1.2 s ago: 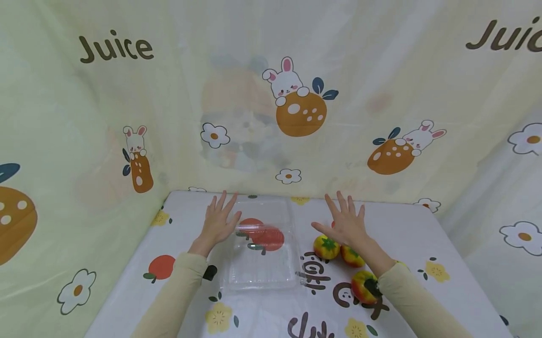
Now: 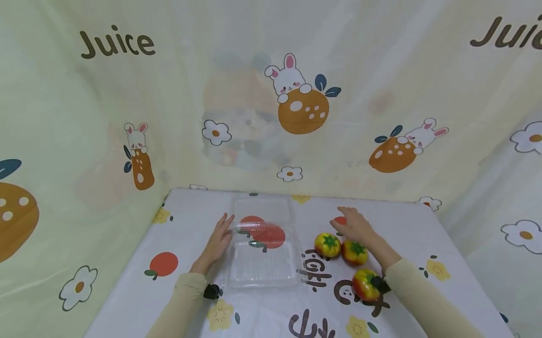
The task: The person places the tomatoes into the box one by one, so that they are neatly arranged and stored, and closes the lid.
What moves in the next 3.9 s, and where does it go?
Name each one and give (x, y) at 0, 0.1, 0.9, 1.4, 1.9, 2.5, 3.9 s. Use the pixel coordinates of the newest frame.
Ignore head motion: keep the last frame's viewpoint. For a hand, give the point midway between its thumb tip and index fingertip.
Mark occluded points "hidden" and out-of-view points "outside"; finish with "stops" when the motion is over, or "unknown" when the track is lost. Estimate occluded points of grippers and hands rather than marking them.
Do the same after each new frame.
right hand: (341, 214) (342, 214) (349, 229) (352, 236) stops

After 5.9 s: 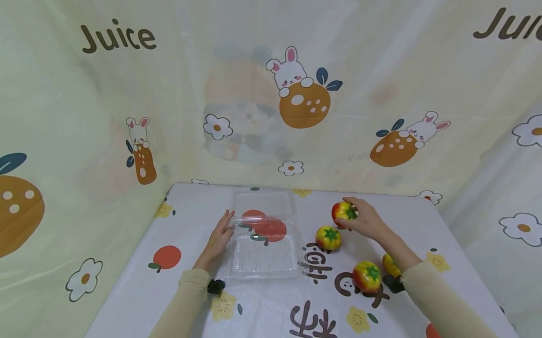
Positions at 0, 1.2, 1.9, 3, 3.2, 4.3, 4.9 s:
red and yellow tomato: (344, 214) (315, 213) (293, 219) (261, 231) (258, 236) (248, 244) (247, 243)
right hand: (346, 208) (319, 208) (296, 213) (263, 228) (262, 232) (253, 238) (252, 238)

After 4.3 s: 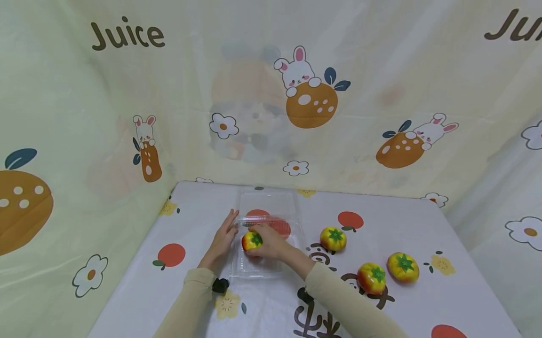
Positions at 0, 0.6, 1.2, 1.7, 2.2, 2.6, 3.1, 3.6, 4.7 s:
right hand: (257, 238) (257, 237) (261, 235) (291, 215) (324, 212) (338, 219) (343, 229) stops

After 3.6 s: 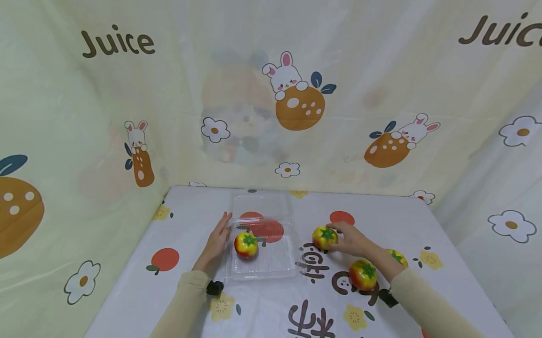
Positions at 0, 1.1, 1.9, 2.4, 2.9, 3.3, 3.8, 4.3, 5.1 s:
red and yellow tomato: (324, 238) (326, 236) (303, 225) (284, 233) (272, 236) (268, 240) stops
right hand: (333, 234) (333, 231) (311, 223) (292, 232) (280, 233) (275, 237) (273, 239) (274, 237) (305, 219)

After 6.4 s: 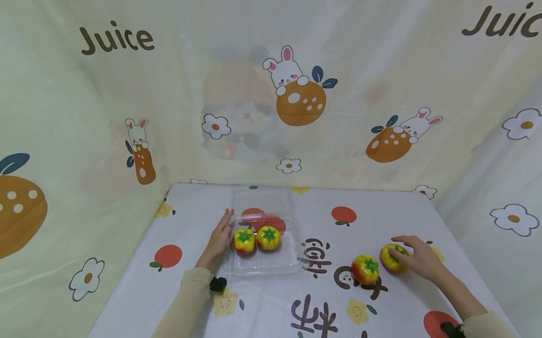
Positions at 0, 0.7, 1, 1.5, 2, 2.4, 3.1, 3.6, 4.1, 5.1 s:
red and yellow tomato: (395, 258) (395, 257) (391, 249) (358, 228) (309, 224) (287, 233) (255, 251) (250, 254) stops
right hand: (394, 244) (393, 251) (389, 243) (359, 223) (314, 221) (293, 231) (264, 249) (260, 250) (258, 252) (257, 253)

